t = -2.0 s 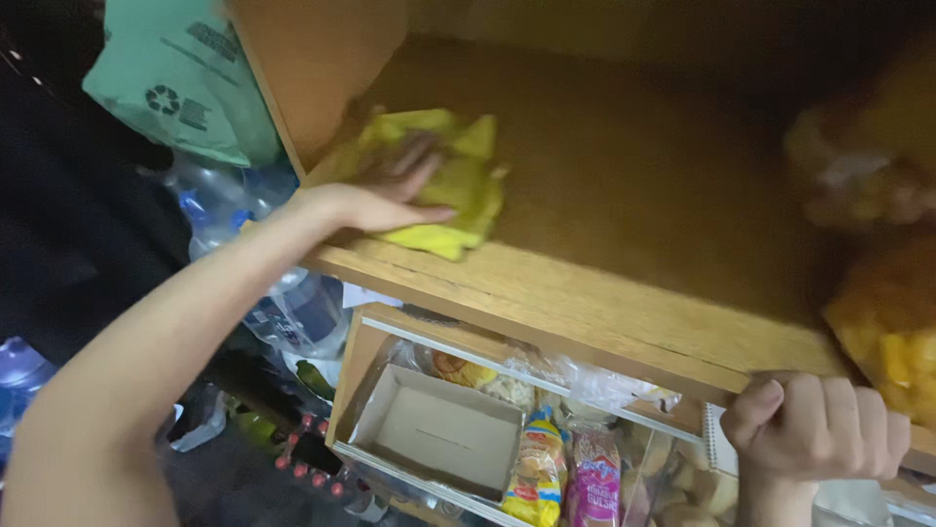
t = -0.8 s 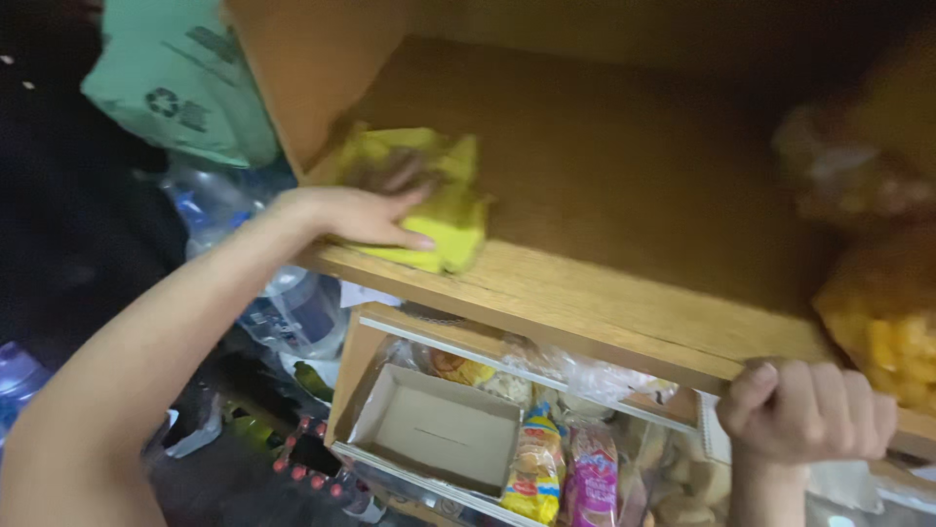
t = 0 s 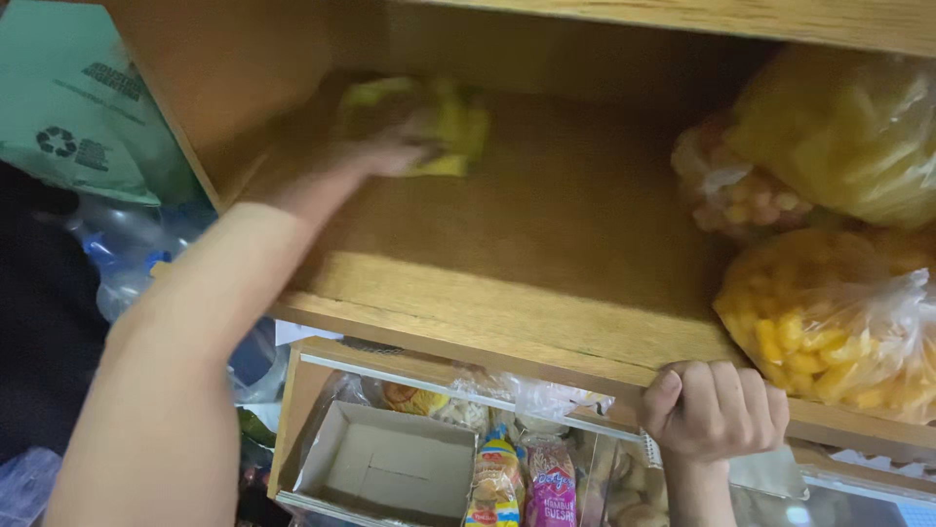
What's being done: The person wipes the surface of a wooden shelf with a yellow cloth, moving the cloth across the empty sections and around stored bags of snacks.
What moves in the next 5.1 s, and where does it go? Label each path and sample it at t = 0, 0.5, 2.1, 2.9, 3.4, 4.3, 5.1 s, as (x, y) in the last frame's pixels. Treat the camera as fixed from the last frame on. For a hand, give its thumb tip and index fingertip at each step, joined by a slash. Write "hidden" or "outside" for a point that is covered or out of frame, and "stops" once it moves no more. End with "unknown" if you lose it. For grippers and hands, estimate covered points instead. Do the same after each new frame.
yellow cloth: (415, 126) (614, 152) (377, 109) (430, 152) (600, 188) (522, 184) (327, 228)
left hand: (452, 157)/(458, 95) (644, 188)/(638, 168) (422, 130)/(415, 103) (470, 183)/(471, 139) (633, 221)/(649, 160) (576, 210)/(572, 158) (345, 277)/(368, 214)
right hand: (676, 376)/(674, 388) (685, 380)/(684, 392) (699, 371)/(700, 394) (701, 374)/(703, 386) (711, 377)/(709, 394) (717, 379)/(715, 402) (713, 376)/(714, 402)

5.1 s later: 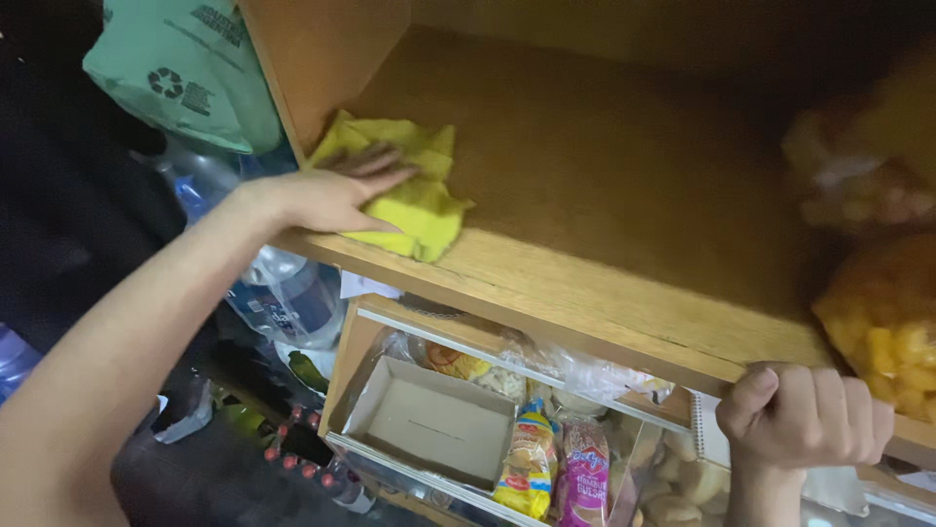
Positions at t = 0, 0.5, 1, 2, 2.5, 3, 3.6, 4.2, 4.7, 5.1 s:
yellow cloth: (389, 183) (667, 253) (614, 107) (676, 180) (633, 114) (586, 151) (545, 199) (479, 196) (488, 84) (437, 145)
left hand: (404, 233)/(429, 172) (666, 327)/(704, 260) (697, 141)/(661, 78) (706, 223)/(700, 168) (672, 150)/(663, 92) (597, 197)/(631, 151) (535, 248)/(585, 202) (504, 234)/(503, 168) (521, 114)/(508, 67) (470, 175)/(455, 122)
right hand: (778, 371)/(773, 398) (783, 377)/(779, 404) (771, 387)/(761, 386) (774, 389)/(766, 395) (793, 393)/(781, 407) (794, 388)/(777, 397) (803, 388)/(786, 408) (800, 387)/(785, 413) (792, 382)/(778, 400) (806, 395)/(793, 418)

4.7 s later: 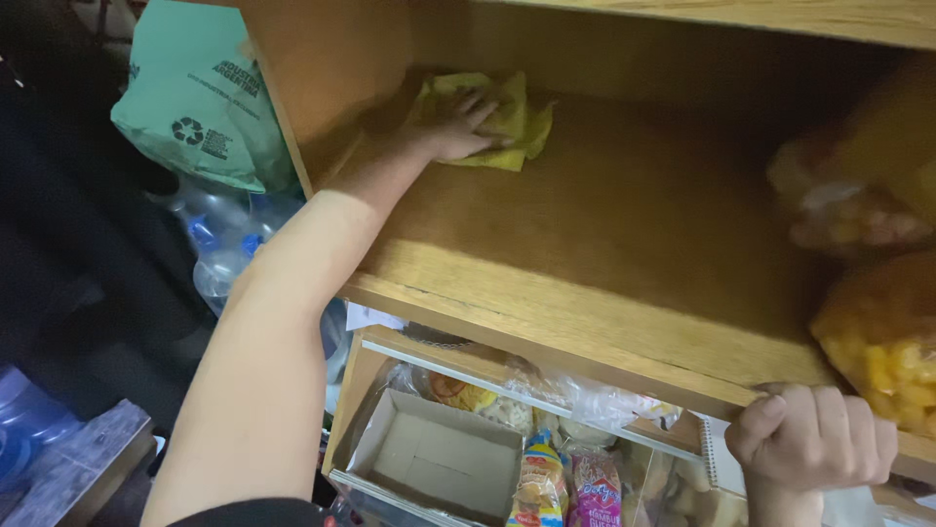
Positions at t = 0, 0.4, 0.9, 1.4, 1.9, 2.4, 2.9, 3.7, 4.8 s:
yellow cloth: (480, 119) (431, 177) (424, 163) (531, 128) (673, 152) (461, 109) (688, 149) (569, 139) (599, 175)
left hand: (511, 146)/(498, 103) (463, 204)/(448, 155) (454, 191)/(446, 143) (573, 152)/(568, 119) (689, 183)/(693, 157) (507, 130)/(488, 95) (739, 173)/(710, 125) (617, 159)/(605, 98) (634, 209)/(629, 154)
right hand: (791, 400)/(781, 420) (807, 413)/(797, 438) (812, 412)/(782, 418) (793, 400)/(784, 430) (796, 410)/(790, 426) (800, 398)/(787, 425) (797, 405)/(796, 423) (808, 405)/(797, 425) (810, 407)/(810, 435)

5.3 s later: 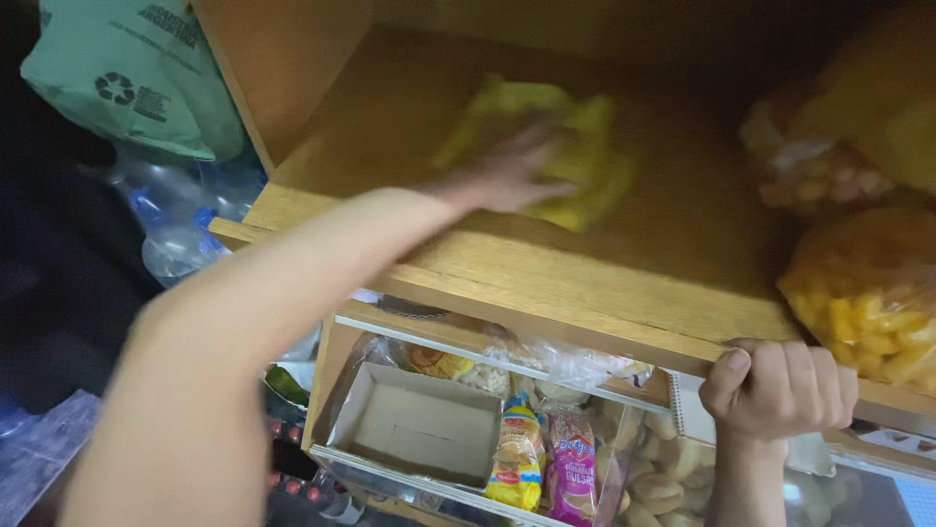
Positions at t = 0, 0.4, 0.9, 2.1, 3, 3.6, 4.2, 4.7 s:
yellow cloth: (538, 151) (407, 117) (654, 218) (577, 219) (644, 193) (510, 126) (510, 126) (463, 131)
left hand: (575, 196)/(589, 145) (463, 137)/(437, 97) (690, 263)/(685, 197) (615, 277)/(606, 206) (732, 261)/(707, 169) (479, 180)/(461, 133) (296, 231)/(287, 250) (295, 250)/(298, 249)
right hand: (741, 354)/(743, 366) (747, 347)/(744, 372) (749, 354)/(752, 379) (744, 346)/(748, 376) (734, 336)/(743, 363) (759, 343)/(748, 371) (515, 157)/(495, 131) (370, 142)/(365, 119)

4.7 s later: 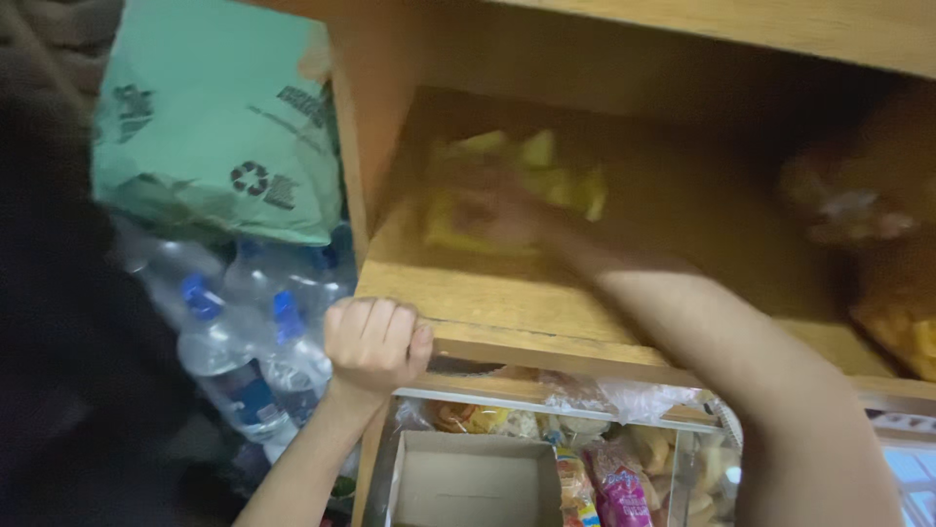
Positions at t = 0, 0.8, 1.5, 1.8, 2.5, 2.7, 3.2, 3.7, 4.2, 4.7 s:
yellow cloth: (509, 187) (576, 173) (621, 168) (502, 250) (502, 215) (479, 231) (470, 214) (479, 136) (486, 194) (500, 277)
left hand: (429, 333)/(408, 328) (427, 327)/(410, 322) (420, 339)/(406, 334) (412, 347)/(399, 336) (413, 345)/(402, 336) (412, 347)/(398, 336) (418, 347)/(400, 335) (416, 342)/(402, 337) stops
right hand: (451, 208)/(438, 185) (528, 186)/(529, 163) (553, 162)/(549, 132) (446, 274)/(424, 245) (467, 233)/(434, 196) (452, 255)/(410, 227) (409, 220)/(419, 214) (413, 149)/(404, 112) (423, 204)/(396, 169) (432, 306)/(412, 253)

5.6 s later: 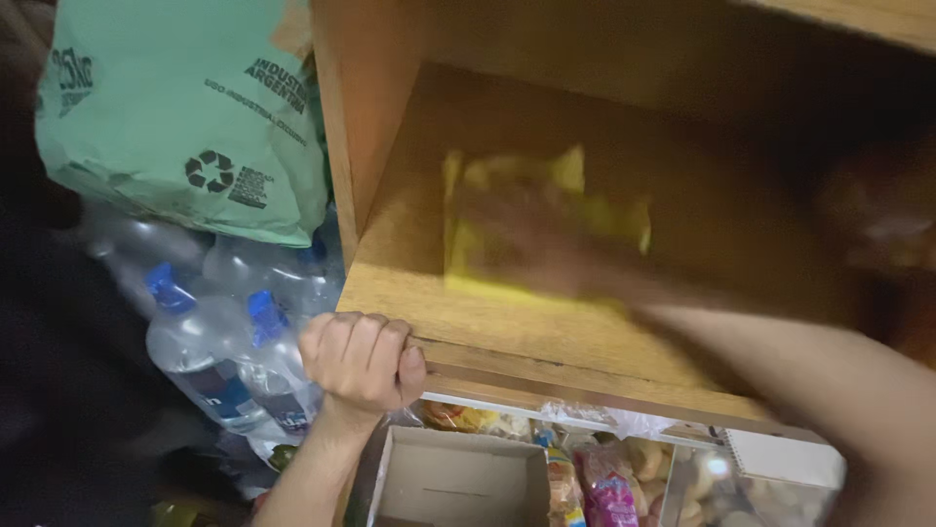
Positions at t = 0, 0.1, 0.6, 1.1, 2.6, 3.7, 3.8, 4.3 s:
yellow cloth: (538, 224) (553, 161) (580, 277) (608, 144) (696, 157) (735, 187) (741, 224) (741, 238)
right hand: (513, 262)/(464, 215) (494, 183)/(471, 142) (516, 320)/(498, 254) (551, 143)/(547, 108) (636, 155)/(642, 117) (686, 173)/(699, 164) (691, 220)/(689, 174) (684, 267)/(670, 210)

